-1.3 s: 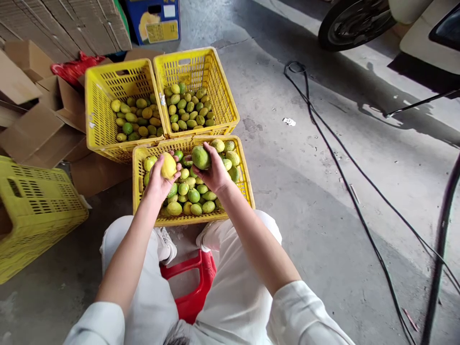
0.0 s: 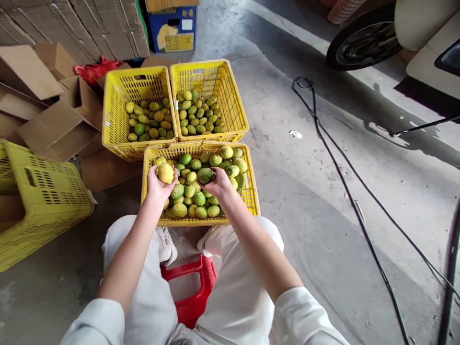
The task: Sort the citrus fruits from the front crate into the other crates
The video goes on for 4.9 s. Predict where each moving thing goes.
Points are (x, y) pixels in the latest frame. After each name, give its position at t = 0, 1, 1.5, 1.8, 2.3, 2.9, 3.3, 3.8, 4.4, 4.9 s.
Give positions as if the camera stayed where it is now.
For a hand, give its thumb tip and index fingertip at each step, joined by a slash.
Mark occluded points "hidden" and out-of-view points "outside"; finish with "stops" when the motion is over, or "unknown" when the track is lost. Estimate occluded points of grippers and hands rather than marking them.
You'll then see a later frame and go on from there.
yellow lemon: (166, 173) (151, 176) (171, 179) (180, 150) hidden hidden hidden hidden hidden hidden
round green citrus fruit: (206, 175) (162, 140) hidden hidden hidden hidden hidden hidden hidden hidden
large bright green citrus fruit: hidden hidden hidden hidden hidden hidden hidden (139, 223) (147, 228) (171, 229)
yellow-green citrus fruit: hidden hidden hidden hidden hidden hidden hidden hidden (210, 184) (223, 203)
left hand: (159, 164)/(164, 161) (145, 169)/(146, 163) (165, 169)/(163, 169) (170, 142)/(173, 139) (184, 154)/(181, 153) (190, 191)/(183, 174) (172, 198)/(177, 186) (141, 215)/(133, 204) (145, 216)/(148, 212) (170, 216)/(171, 211)
right hand: (207, 169)/(209, 166) (189, 145)/(175, 140) (202, 156)/(205, 158) (215, 155)/(221, 157) (240, 157)/(248, 158) (269, 157)/(281, 159) (262, 155)/(266, 158) (188, 180)/(181, 179) (202, 181)/(204, 180) (217, 200)/(224, 194)

